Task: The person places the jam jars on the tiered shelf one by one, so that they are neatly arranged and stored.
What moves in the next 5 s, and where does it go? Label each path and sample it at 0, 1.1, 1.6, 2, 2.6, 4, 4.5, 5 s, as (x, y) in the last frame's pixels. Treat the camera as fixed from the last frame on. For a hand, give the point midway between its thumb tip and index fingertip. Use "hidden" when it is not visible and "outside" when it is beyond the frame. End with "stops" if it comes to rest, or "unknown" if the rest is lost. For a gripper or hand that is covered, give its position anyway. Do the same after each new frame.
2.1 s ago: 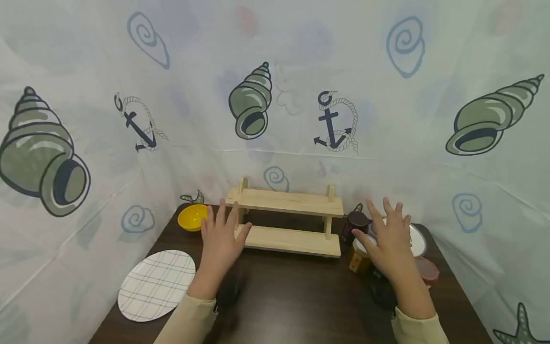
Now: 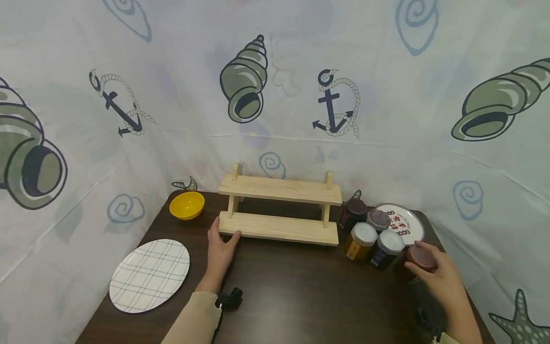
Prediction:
red jam jar: (415, 264) (436, 251) (380, 215) (312, 198) (266, 179) (250, 172) stops
right hand: (403, 252) (431, 240) (372, 205) (304, 189) (258, 172) (247, 172) (246, 181) (247, 181)

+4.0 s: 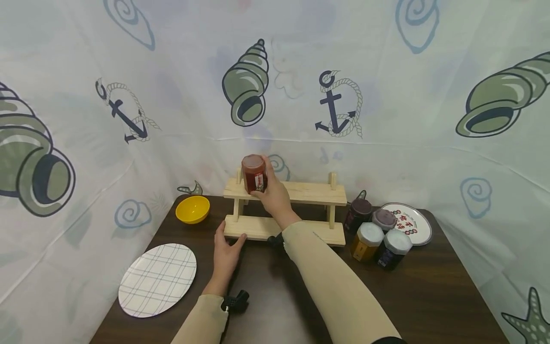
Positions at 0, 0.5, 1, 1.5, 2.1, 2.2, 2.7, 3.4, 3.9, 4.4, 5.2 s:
right hand: (251, 175) (250, 183) (251, 184) (257, 193) (285, 205) (291, 207) (334, 216) (375, 237) (385, 240) (386, 242) (387, 244)

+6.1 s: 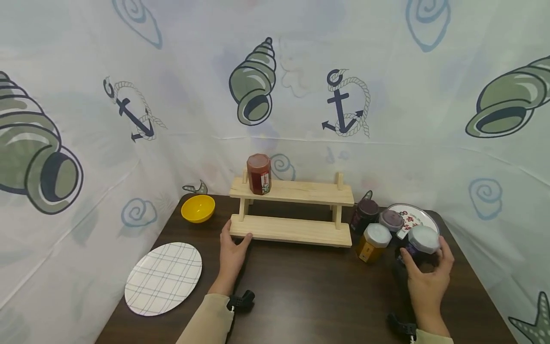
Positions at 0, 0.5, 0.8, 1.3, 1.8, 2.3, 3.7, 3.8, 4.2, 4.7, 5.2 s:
dark jam jar with white lid: (418, 247) (412, 224) (368, 203) (316, 185) (304, 182) (295, 179) (290, 176) stops
right hand: (414, 244) (406, 222) (359, 202) (309, 182) (296, 178) (288, 178) (284, 180) (283, 180) (283, 181) (288, 189) (292, 206)

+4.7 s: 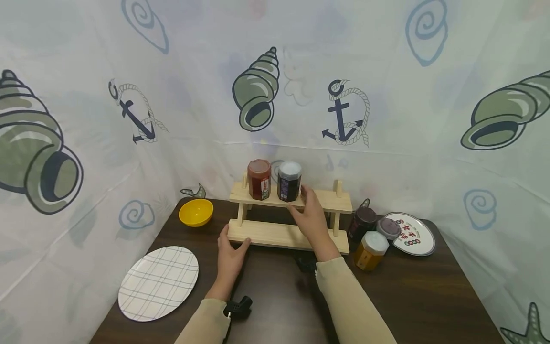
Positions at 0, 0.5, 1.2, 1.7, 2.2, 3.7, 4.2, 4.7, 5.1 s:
yellow jam jar with white lid: (371, 250) (371, 250) (371, 250) (371, 250) (371, 250) (364, 251) (362, 260) (362, 243) (349, 233)
right hand: (288, 194) (291, 211) (333, 211) (369, 225) (365, 235) (351, 245) (348, 253) (348, 237) (337, 234)

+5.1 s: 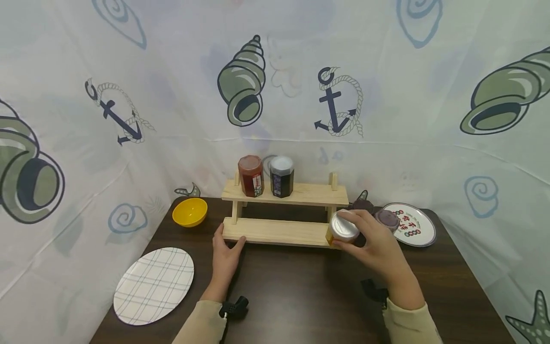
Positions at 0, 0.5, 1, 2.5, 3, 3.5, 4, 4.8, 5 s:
yellow jam jar with white lid: (342, 229) (331, 211) (319, 195) (314, 180) stops
right hand: (331, 230) (319, 212) (309, 195) (305, 178) (305, 179) (306, 179) (309, 182) (329, 197) (343, 198)

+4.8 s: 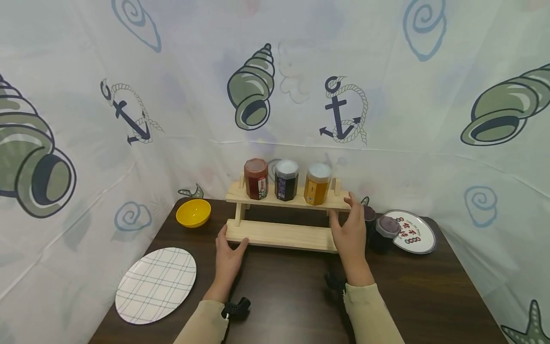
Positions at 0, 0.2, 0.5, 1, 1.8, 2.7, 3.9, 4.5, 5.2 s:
dark jam jar with purple lid: (384, 235) (384, 235) (384, 235) (384, 235) (385, 232) (385, 233) (399, 227) (392, 213) (335, 219)
right hand: (333, 201) (347, 202) (373, 203) (390, 217) (381, 225) (381, 226) (395, 221) (387, 210) (327, 216)

